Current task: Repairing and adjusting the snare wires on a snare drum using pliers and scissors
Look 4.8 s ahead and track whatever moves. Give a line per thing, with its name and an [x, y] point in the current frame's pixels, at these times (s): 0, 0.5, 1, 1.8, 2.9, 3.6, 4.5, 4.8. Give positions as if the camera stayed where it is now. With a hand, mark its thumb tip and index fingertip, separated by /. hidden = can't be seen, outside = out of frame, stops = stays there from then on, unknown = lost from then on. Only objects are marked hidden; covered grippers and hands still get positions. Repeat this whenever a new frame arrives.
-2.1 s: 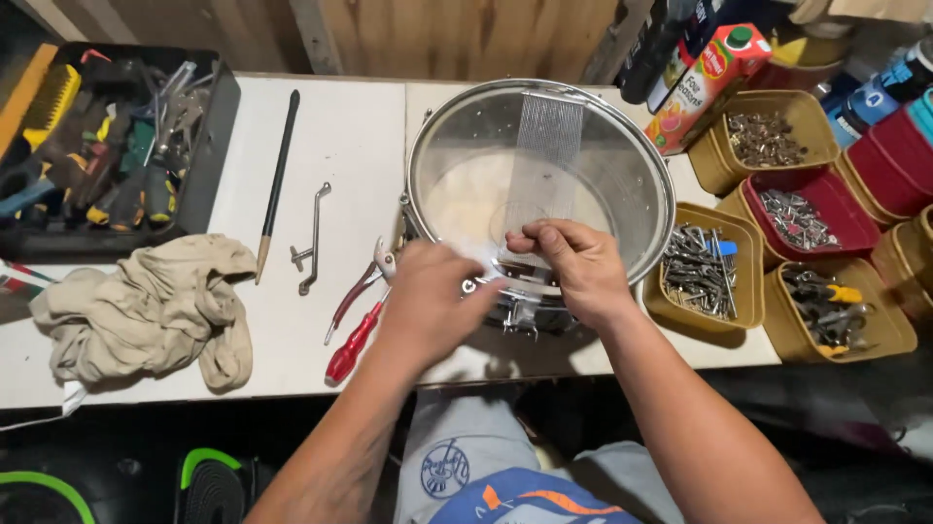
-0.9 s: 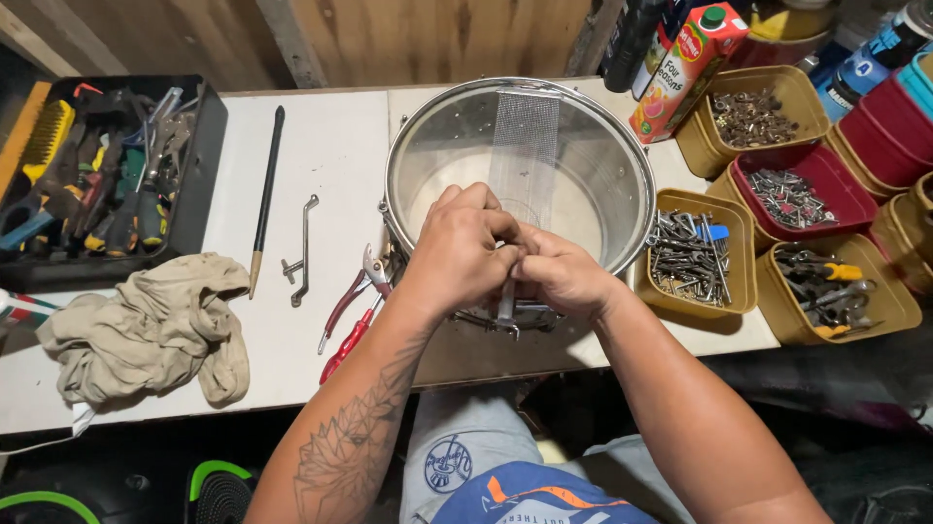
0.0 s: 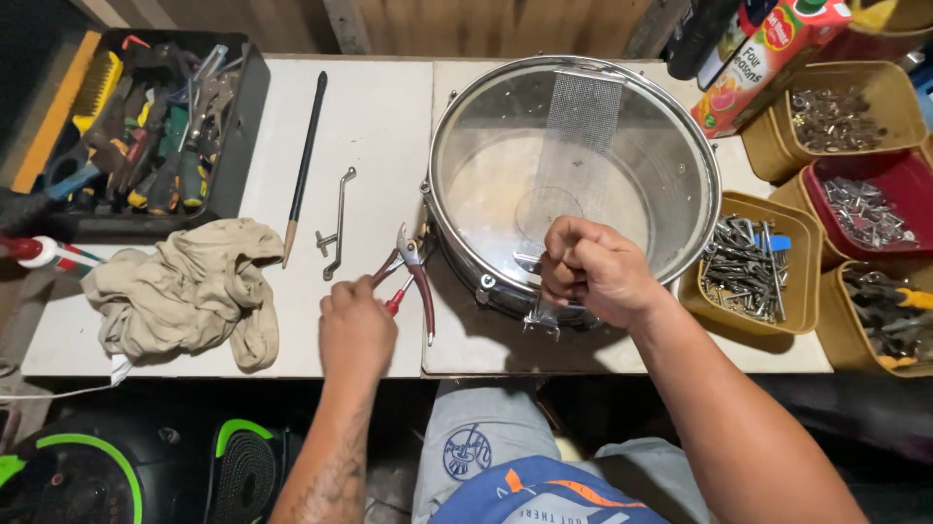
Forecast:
red-handled pliers: [407, 272] [400, 269] [440, 247] [512, 248] [547, 238] [576, 269] [578, 258] [576, 257]
left hand: [379, 307]/[368, 285] [361, 285]/[356, 283] [429, 261]/[400, 271] [478, 315]/[473, 312] [602, 246]/[527, 225] [550, 217]/[525, 241] [551, 221]/[546, 245] [541, 225]/[539, 250]
right hand: [563, 263]/[555, 253] [558, 262]/[551, 255] [521, 269]/[519, 220] [521, 257]/[521, 245] [539, 267]/[535, 252] [547, 285]/[552, 261] [539, 291]/[543, 267] [548, 296]/[550, 274]

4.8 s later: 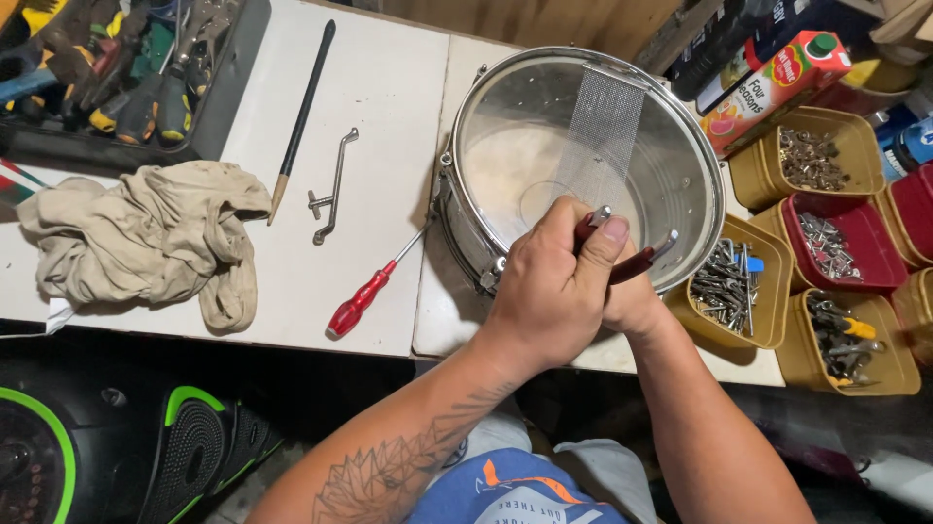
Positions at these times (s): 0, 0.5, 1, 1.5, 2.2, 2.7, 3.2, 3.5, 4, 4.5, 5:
red-handled pliers: [615, 255] [615, 255] [648, 256] [632, 249] [640, 268] [637, 264] [640, 260] [639, 261] [644, 265] [633, 264] [623, 245]
left hand: [613, 216]/[595, 242] [615, 220]/[596, 242] [677, 242]/[648, 203] [714, 247]/[649, 221] [660, 228]/[570, 225] [701, 287]/[598, 229] [672, 264]/[617, 230] [672, 261]/[622, 234] [675, 264]/[631, 237] [692, 294]/[641, 205] [428, 303]/[407, 277]
right hand: [559, 292]/[563, 271] [576, 327]/[578, 309] [573, 314]/[574, 298] [576, 309]/[575, 295] [582, 311]/[581, 298] [582, 310]/[580, 298] [586, 312]/[582, 300] [585, 311]/[581, 299] [563, 288]/[557, 276] [551, 279]/[543, 266] [563, 263]/[570, 281]

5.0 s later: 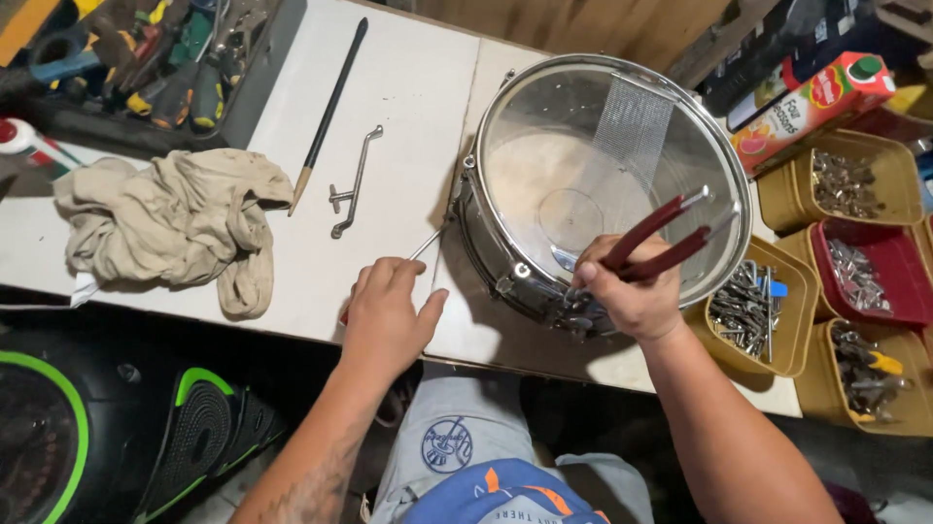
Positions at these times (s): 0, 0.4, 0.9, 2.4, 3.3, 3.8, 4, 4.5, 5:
red-handled pliers: [641, 250] [651, 246] [587, 176] [622, 245] [570, 254] [591, 250] [594, 284] stops
left hand: [440, 296]/[421, 269] [686, 295]/[667, 197] [612, 202]/[584, 185] [617, 276]/[622, 240] [585, 282]/[572, 263] [616, 275]/[583, 263] [598, 317]/[574, 296] [583, 323]/[573, 292] [592, 321]/[572, 292]
right hand: [578, 265]/[584, 283] [586, 268]/[586, 267] [651, 229]/[602, 223] [594, 314]/[587, 310] [606, 282]/[592, 277] [595, 280]/[594, 268] [594, 276]/[593, 269] [630, 267]/[616, 243] [626, 295]/[612, 249]

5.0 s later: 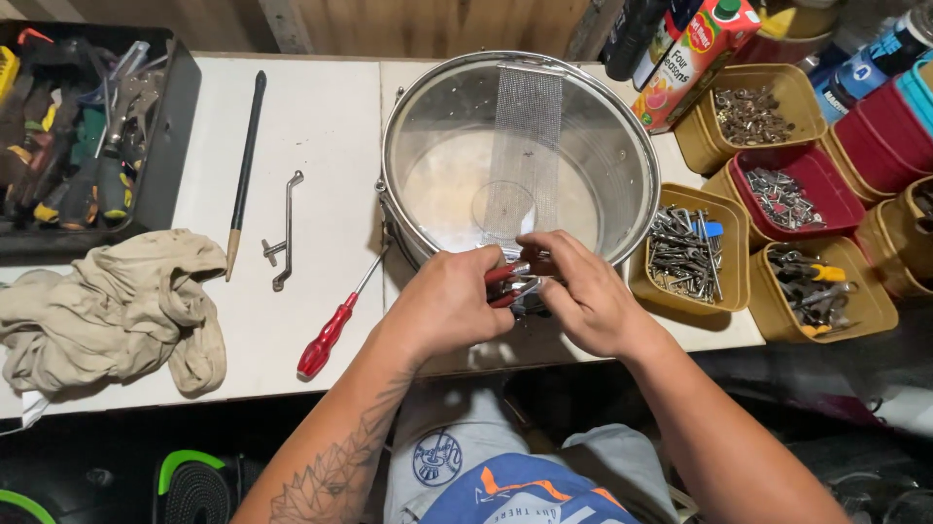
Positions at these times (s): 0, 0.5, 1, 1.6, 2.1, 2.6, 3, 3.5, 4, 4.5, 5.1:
red-handled pliers: [509, 282] [514, 229] [504, 241] [513, 257] [527, 256] [513, 261] [484, 234] [490, 265] [514, 252] [524, 242] [539, 250]
left hand: [517, 313]/[496, 290] [558, 222]/[510, 246] [544, 221]/[540, 249] [518, 210]/[542, 222] [538, 211]/[538, 230] [456, 188]/[478, 197] [556, 241]/[482, 217] [491, 230]/[437, 244] [578, 271]/[493, 222] [588, 256]/[497, 183] [594, 256]/[499, 196]
right hand: [542, 281]/[520, 241] [533, 297]/[523, 277] [530, 284]/[536, 294] [537, 284]/[530, 285] [539, 276]/[529, 286] [520, 283]/[509, 273] [531, 283]/[513, 266] [517, 287]/[514, 281] [526, 278]/[513, 251] [554, 272]/[547, 254] [561, 269]/[558, 253]

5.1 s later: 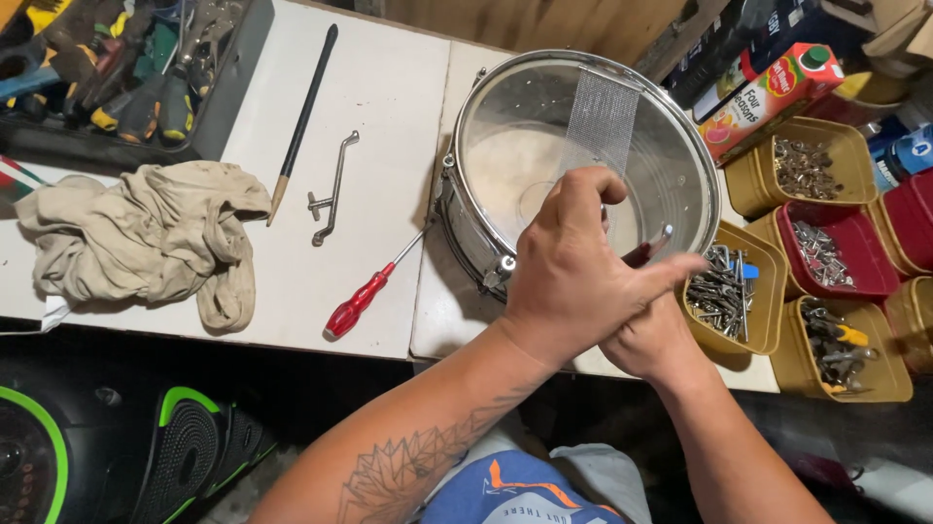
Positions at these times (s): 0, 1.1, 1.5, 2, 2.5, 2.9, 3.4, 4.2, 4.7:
red-handled pliers: [639, 253] [637, 256] [635, 255] [634, 249] [635, 257] [595, 270] [602, 264] stops
red-handled screwdriver: [367, 291] [367, 291] [367, 291] [367, 291] [367, 291] [392, 274] [474, 416] [513, 418] [522, 421]
left hand: [695, 270]/[610, 192] [661, 244]/[611, 231] [662, 247]/[615, 229] [657, 245]/[609, 227] [697, 264]/[612, 224] [395, 300]/[377, 269] [460, 434]/[469, 425] [503, 433]/[512, 433] [513, 431]/[523, 431]
right hand: [603, 281]/[601, 265] [599, 281]/[603, 272] [600, 286]/[605, 280] [568, 283]/[579, 281] [549, 278]/[563, 278] [543, 276]/[566, 289] [545, 272]/[566, 277] stops

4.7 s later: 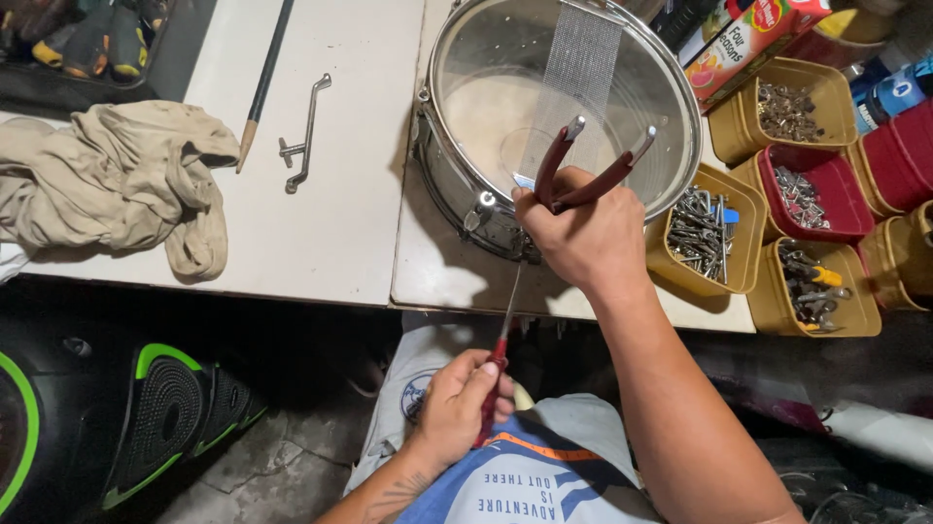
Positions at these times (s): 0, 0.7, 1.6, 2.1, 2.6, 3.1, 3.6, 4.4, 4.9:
left hand: [492, 365]/[502, 366] [530, 365]/[506, 360] [497, 354]/[509, 357] [510, 361]/[523, 367] [514, 358]/[522, 370] [498, 361]/[526, 362] [522, 364]/[529, 352] [518, 355]/[522, 361] [524, 357]/[520, 369]

